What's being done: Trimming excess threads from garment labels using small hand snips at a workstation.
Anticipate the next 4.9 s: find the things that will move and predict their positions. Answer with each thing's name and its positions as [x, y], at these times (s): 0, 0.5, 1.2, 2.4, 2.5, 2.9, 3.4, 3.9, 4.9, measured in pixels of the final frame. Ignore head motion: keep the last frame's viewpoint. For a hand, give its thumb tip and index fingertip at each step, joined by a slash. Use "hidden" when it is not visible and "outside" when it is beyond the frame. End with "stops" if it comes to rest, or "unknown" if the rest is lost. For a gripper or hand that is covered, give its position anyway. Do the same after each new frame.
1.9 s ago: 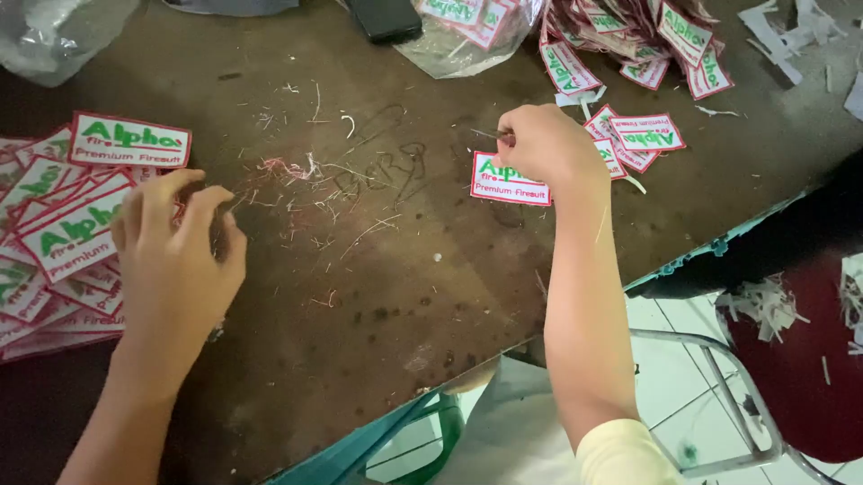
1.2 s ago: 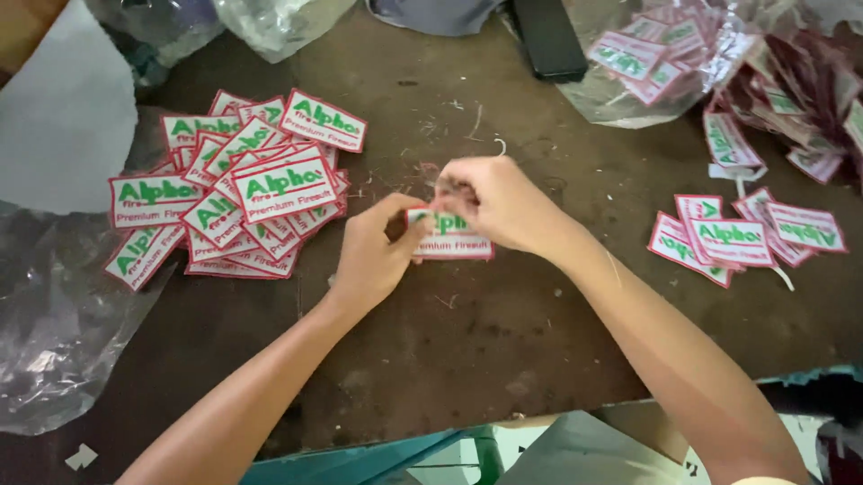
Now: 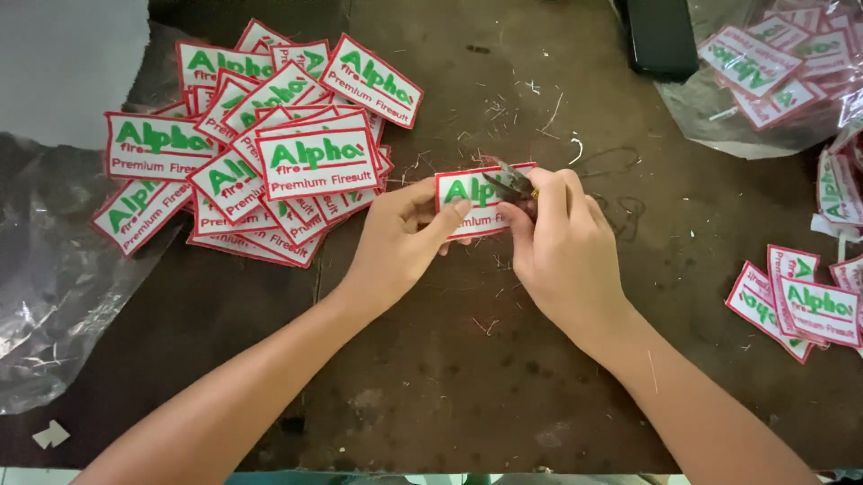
white Alpha label with red border: [487, 201] [480, 196] [485, 212] [480, 210] [467, 213] [463, 224] [457, 226] [463, 206] [510, 186]
small metal thread snips: [516, 191] [553, 162] [502, 201] [506, 196] [505, 198] [503, 196] [498, 205] [514, 185] [497, 202]
left hand: [469, 206]/[473, 191] [456, 199]/[461, 189] [465, 216]/[469, 201] [463, 208]/[463, 192] [450, 206]/[451, 199] [454, 208]/[462, 208] [452, 207]/[461, 212] [447, 201]/[460, 206] [450, 198]/[469, 187]
right hand: [499, 207]/[530, 179] [551, 181]/[560, 168] [489, 218]/[508, 197] [497, 215]/[517, 195] [496, 217]/[515, 192] [497, 218]/[517, 191] [495, 223]/[503, 200] [516, 199]/[527, 186] [492, 222]/[519, 202]

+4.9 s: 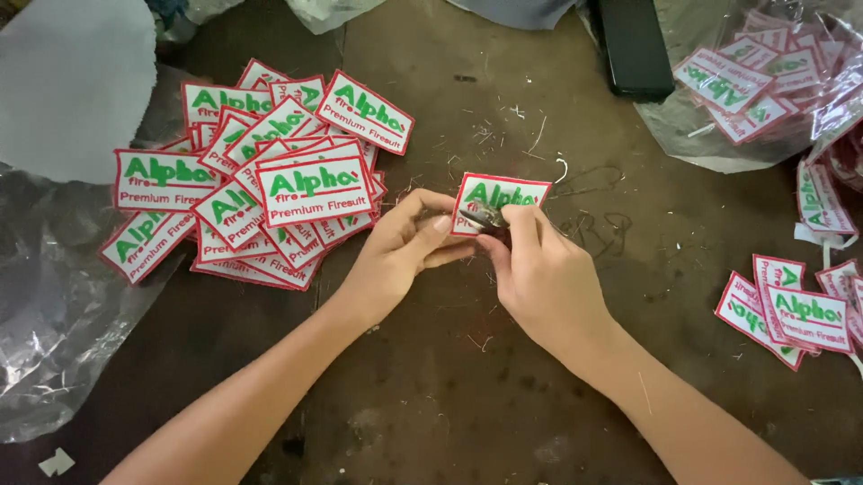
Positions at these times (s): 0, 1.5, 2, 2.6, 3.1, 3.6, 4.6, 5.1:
white Alpha label with red border: [499, 207] [495, 213] [498, 214] [496, 231] [496, 217] [488, 212] [499, 226] [502, 225]
small metal thread snips: [488, 222] [480, 225] [476, 230] [488, 219] [539, 218] [504, 214] [487, 235] [497, 225]
left hand: [442, 220]/[460, 209] [451, 223]/[458, 218] [455, 226]/[459, 216] [457, 233]/[468, 215] [448, 220]/[454, 201] [442, 209]/[457, 201] [455, 230]/[462, 215] [455, 226]/[469, 207]
right hand: [484, 242]/[508, 222] [484, 249]/[501, 229] [480, 245]/[492, 232] [488, 236]/[510, 221] [510, 219]/[541, 204] [493, 236]/[523, 206] [484, 247]/[506, 227] [490, 244]/[517, 222]

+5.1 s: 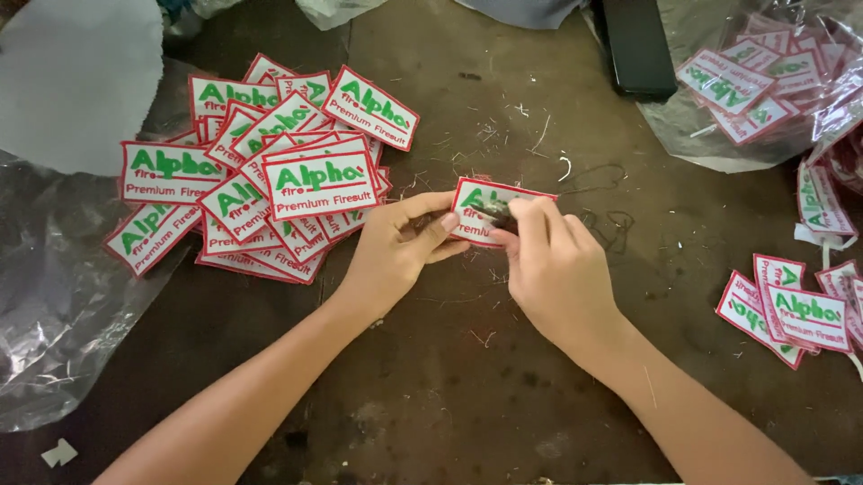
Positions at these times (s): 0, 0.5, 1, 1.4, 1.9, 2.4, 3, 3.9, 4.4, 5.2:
white Alpha label with red border: [503, 216] [496, 204] [496, 217] [487, 202] [491, 201] [486, 191] [495, 201] [491, 190] [468, 173] [465, 184]
left hand: [457, 216]/[470, 197] [451, 210]/[463, 190] [465, 225]/[475, 208] [452, 209]/[463, 198] [461, 216]/[478, 203] [454, 211]/[467, 192] [462, 226]/[472, 206] [463, 223]/[473, 199] [448, 211]/[455, 183] [454, 222]/[451, 199]

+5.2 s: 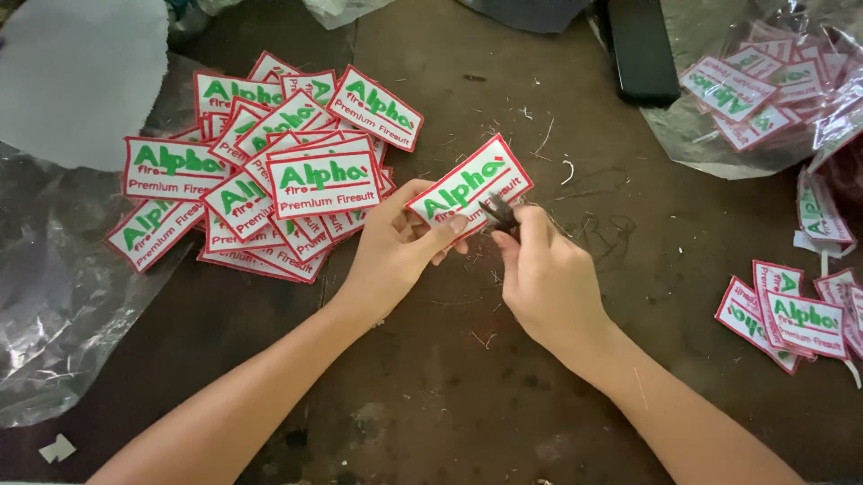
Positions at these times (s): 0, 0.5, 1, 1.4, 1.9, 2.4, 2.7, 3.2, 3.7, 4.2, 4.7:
white Alpha label with red border: [472, 189] [467, 189] [476, 201] [480, 193] [429, 187] [433, 184] [435, 186] [432, 185] [440, 191] [437, 189] [433, 183]
small metal thread snips: [500, 216] [491, 221] [542, 225] [569, 217] [559, 216] [506, 208] [491, 216] [505, 209] [503, 206] [510, 201] [489, 219]
left hand: [460, 226]/[457, 203] [460, 215]/[456, 195] [465, 218]/[459, 203] [470, 231]/[467, 207] [447, 205]/[443, 198] [450, 213]/[446, 204] [450, 215]/[447, 214] [450, 211]/[448, 211] [454, 223]/[452, 224] [451, 217]/[451, 225] [450, 205]/[450, 207]
right hand: [497, 236]/[515, 218] [489, 239]/[507, 224] [482, 226]/[517, 207] [538, 205]/[522, 228] [532, 210]/[512, 226] [501, 225]/[515, 199] [493, 231]/[504, 209] [507, 220]/[512, 205] [500, 223]/[517, 202] [509, 217]/[517, 204] [491, 236]/[502, 211]

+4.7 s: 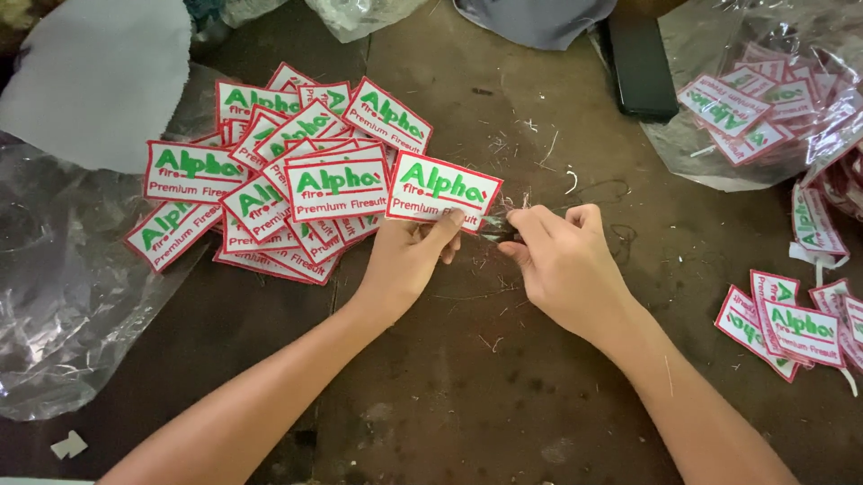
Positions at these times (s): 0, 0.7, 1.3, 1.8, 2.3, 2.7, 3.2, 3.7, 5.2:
small metal thread snips: [498, 228] [493, 236] [496, 236] [498, 240] [500, 236] [498, 235] [495, 237] [494, 242] [514, 212]
right hand: [500, 245]/[510, 220] [500, 248]/[508, 228] [506, 243]/[512, 238] [502, 249]/[508, 233] [506, 249]/[514, 231] [505, 250]/[512, 227] [501, 249]/[511, 231] [502, 255]/[505, 237] [517, 227]/[528, 217]

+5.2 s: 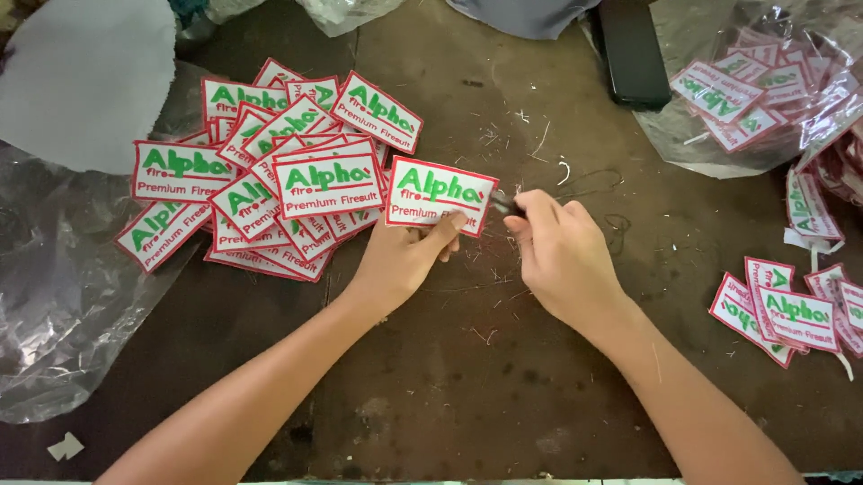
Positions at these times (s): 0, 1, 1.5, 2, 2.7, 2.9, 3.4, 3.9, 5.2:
white Alpha label with red border: [440, 197] [466, 203] [480, 205] [477, 210] [482, 194] [480, 192] [482, 189] [480, 186] [482, 204]
small metal thread snips: [506, 205] [541, 218] [552, 215] [548, 214] [495, 221] [491, 221] [491, 219] [484, 223] [496, 218]
left hand: [458, 218]/[455, 226] [392, 176]/[455, 198] [428, 195]/[463, 206] [446, 200]/[459, 208] [458, 209]/[460, 192] [458, 210]/[457, 191] [458, 216]/[465, 205] [456, 212]/[464, 204] [454, 222]/[458, 198]
right hand: [509, 219]/[520, 210] [512, 216]/[516, 241] [526, 205]/[533, 225] [525, 207]/[530, 220] [486, 240]/[509, 222] [485, 243]/[507, 225] [491, 238]/[510, 220] [483, 242]/[502, 227] [489, 231]/[516, 218]

